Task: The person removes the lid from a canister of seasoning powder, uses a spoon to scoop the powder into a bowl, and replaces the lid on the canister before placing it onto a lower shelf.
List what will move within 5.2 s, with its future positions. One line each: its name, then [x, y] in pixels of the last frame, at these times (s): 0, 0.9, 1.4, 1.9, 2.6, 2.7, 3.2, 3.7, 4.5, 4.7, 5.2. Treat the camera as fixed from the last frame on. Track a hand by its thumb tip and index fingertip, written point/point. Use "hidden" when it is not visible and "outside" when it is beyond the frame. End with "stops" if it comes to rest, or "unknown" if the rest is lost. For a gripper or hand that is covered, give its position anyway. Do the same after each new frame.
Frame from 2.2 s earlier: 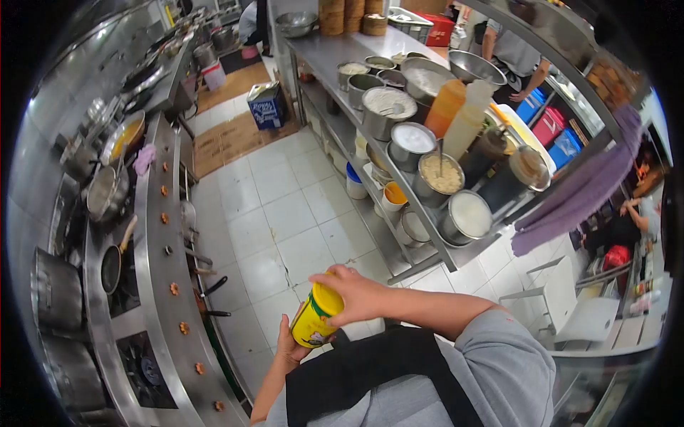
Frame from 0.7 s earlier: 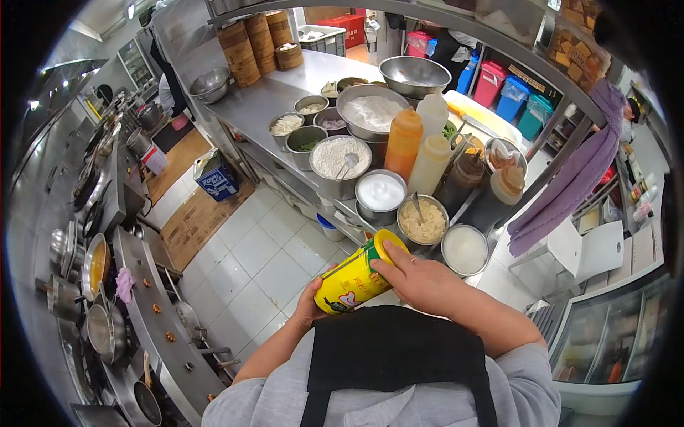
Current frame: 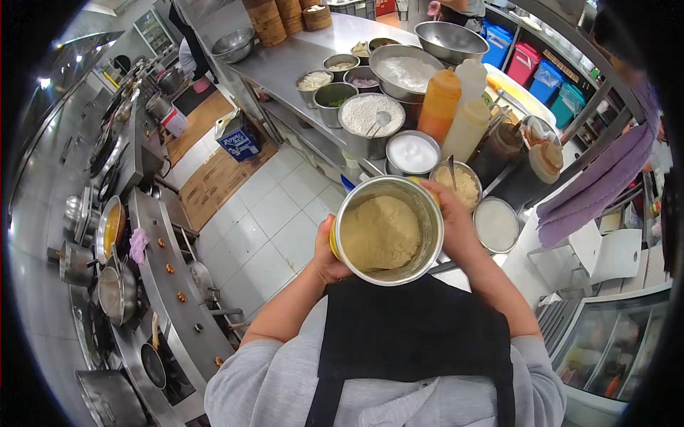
yellow seasoning canister with green band: [385, 233] [383, 223] [382, 216] [387, 220] [389, 214] [393, 213] [402, 221] [405, 213] [393, 209] [390, 212] [396, 220]
yellow plastic lid: [425, 190] hidden hidden hidden hidden hidden [402, 192] stops
long metal spoon: [453, 174] [466, 179] [485, 184] [502, 199] [502, 190] [511, 194] [470, 215] [482, 197] [487, 190] [497, 190] [460, 228]
left hand: [338, 213]/[367, 211] [331, 211]/[370, 213] [331, 208]/[371, 213] [336, 211]/[374, 216] [335, 208]/[371, 209] [340, 204]/[376, 206] [349, 202]/[385, 204] [353, 200]/[391, 204] [343, 203]/[378, 205] [341, 205]/[374, 206] [349, 208]/[372, 198]
right hand: [424, 205]/[421, 180] [461, 165]/[465, 166] [486, 182]/[483, 179] [498, 196]/[496, 189] [520, 199]/[512, 192] [540, 202]/[528, 193] [477, 217]/[471, 213] [498, 183]/[486, 188] [493, 205]/[492, 194] [504, 212]/[504, 201] [467, 230]/[462, 225]

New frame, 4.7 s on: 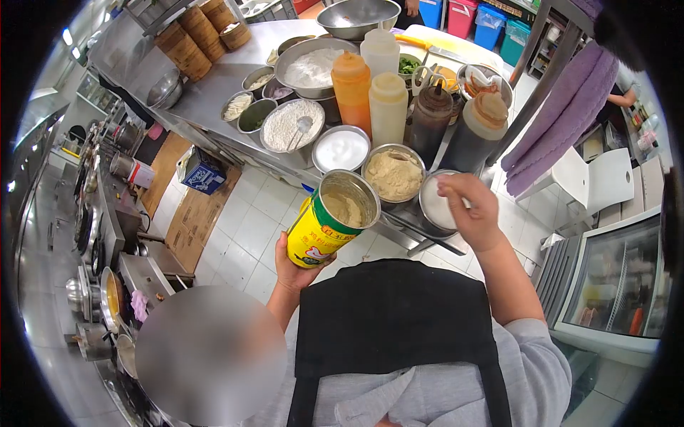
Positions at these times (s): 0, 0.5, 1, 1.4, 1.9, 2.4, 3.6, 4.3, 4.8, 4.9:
yellow seasoning canister with green band: [331, 219] [339, 226] [347, 221] [338, 218] [329, 236] [339, 240] [338, 225] [336, 227] [344, 231] [346, 227]
long metal spoon: [425, 171] [390, 226] [408, 197] [437, 165] [416, 177] [382, 244] [429, 171] [420, 210] [393, 236] [396, 229]
left hand: [280, 228]/[316, 218] [285, 231]/[311, 210] [295, 227]/[328, 214] [285, 229]/[325, 221] [279, 240]/[316, 233] [283, 240]/[307, 215] [290, 238]/[326, 228] [282, 234]/[314, 222] [289, 233]/[315, 213] [292, 233]/[320, 215]
right hand: [442, 191]/[437, 181] [400, 226]/[394, 222] [427, 178]/[418, 185] [465, 150]/[453, 155] [440, 195]/[435, 185] [399, 244]/[392, 240] [450, 173]/[444, 167] [447, 222]/[440, 216] [403, 222]/[396, 230] [408, 212]/[401, 221]

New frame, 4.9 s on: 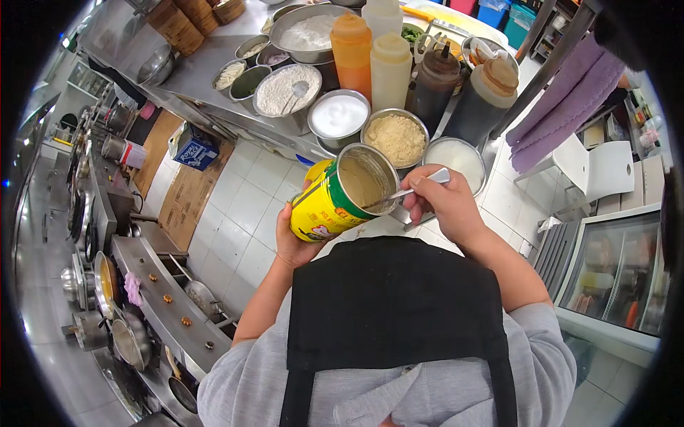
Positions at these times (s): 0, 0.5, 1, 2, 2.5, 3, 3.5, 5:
yellow seasoning canister with green band: [343, 194] [337, 191] [329, 194] [327, 192] [340, 214] [344, 207] [341, 197] [339, 214]
long metal spoon: [400, 194] [420, 149] [432, 125] [415, 161] [372, 204] [403, 201] [420, 170] [386, 217]
left hand: [286, 201]/[315, 182] [281, 201]/[322, 193] [277, 205]/[316, 197] [272, 203]/[313, 193] [279, 205]/[309, 179] [288, 209]/[316, 187] [284, 208]/[328, 200] [278, 211]/[309, 184]
right hand: [413, 175]/[405, 186] [458, 128]/[446, 134] [450, 120]/[443, 121] [436, 170]/[430, 159] [401, 224]/[390, 213] [422, 180]/[411, 188] [460, 149]/[447, 153] [412, 219]/[402, 211]

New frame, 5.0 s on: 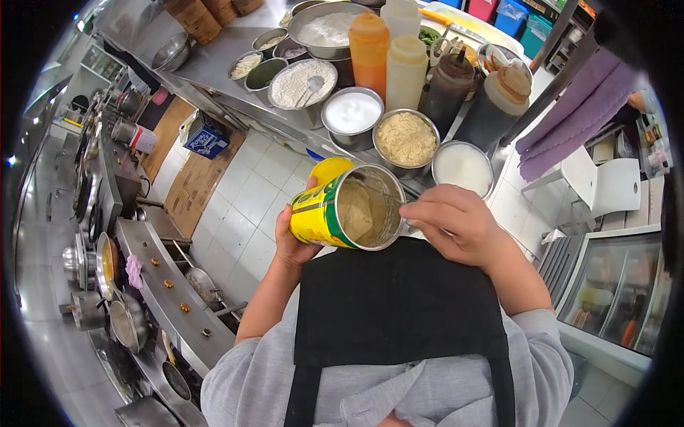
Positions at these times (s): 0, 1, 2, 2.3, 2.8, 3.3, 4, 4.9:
yellow seasoning canister with green band: [346, 209] [346, 193] [333, 194] [335, 195] [341, 204] [351, 215] [350, 195] [337, 196]
long metal spoon: [393, 213] [444, 157] [439, 159] [424, 169] [421, 190] [402, 216] [454, 151] [452, 142]
left hand: [287, 202]/[318, 177] [289, 202]/[332, 196] [280, 204]/[320, 197] [281, 205]/[321, 198] [284, 207]/[316, 188] [293, 214]/[320, 187] [295, 204]/[337, 197] [287, 206]/[324, 200]
right hand: [419, 217]/[409, 209] [484, 142]/[472, 145] [457, 176]/[453, 167] [442, 183]/[438, 175] [464, 202]/[460, 194] [416, 205]/[410, 210] [492, 138]/[480, 142] [464, 149]/[463, 141]

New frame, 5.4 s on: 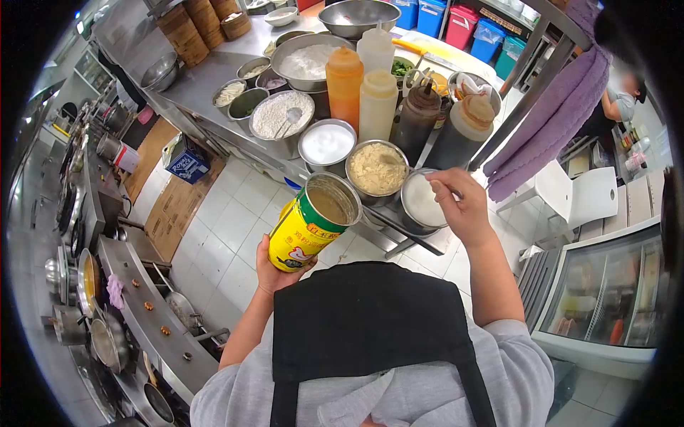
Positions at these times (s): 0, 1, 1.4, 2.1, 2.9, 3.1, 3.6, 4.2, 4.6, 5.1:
yellow seasoning canister with green band: [312, 223] [326, 242] [320, 229] [315, 223] [307, 222] [306, 222] [305, 222] [309, 221] [310, 223] [314, 226]
long metal spoon: [417, 173] [353, 250] [380, 221] [410, 169] [390, 177] [392, 176] [387, 193] [381, 190] [390, 179] [370, 230]
right hand: [436, 181]/[433, 174] [369, 241]/[360, 240] [402, 202]/[392, 208] [435, 158]/[426, 161] [409, 196]/[403, 186] [411, 201]/[406, 190] [408, 209]/[404, 200] [401, 209]/[396, 200] [407, 202]/[401, 191] [396, 245]/[389, 237]

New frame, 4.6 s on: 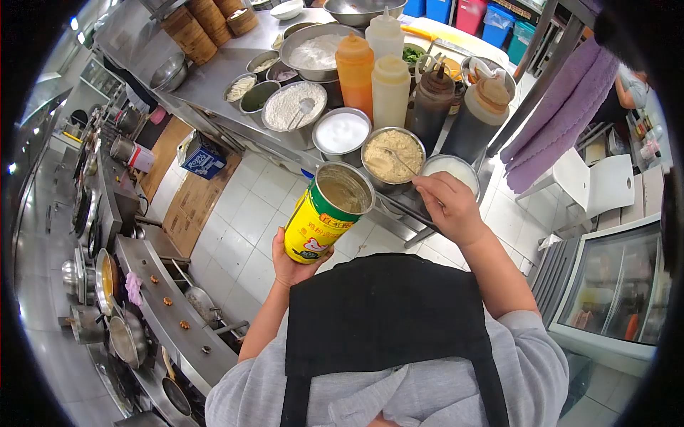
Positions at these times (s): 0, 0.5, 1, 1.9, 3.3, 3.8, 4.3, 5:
yellow seasoning canister with green band: [327, 213] [331, 217] [349, 225] [334, 199] [318, 210] [319, 206] [344, 228] [339, 214]
long metal spoon: [406, 167] [387, 219] [406, 216] [430, 148] [411, 157] [420, 157] [383, 230] [404, 194]
left hand: [277, 225]/[315, 215] [284, 222]/[320, 216] [304, 221]/[329, 207] [284, 208]/[321, 201] [275, 221]/[306, 212] [275, 217]/[315, 212] [294, 226]/[321, 205] [287, 223]/[326, 217]
right hand: [424, 190]/[418, 178] [413, 234]/[406, 226] [412, 204]/[402, 211] [464, 134]/[455, 137] [424, 185]/[415, 169] [437, 192]/[430, 178] [382, 235]/[372, 227] [427, 173]/[417, 180]

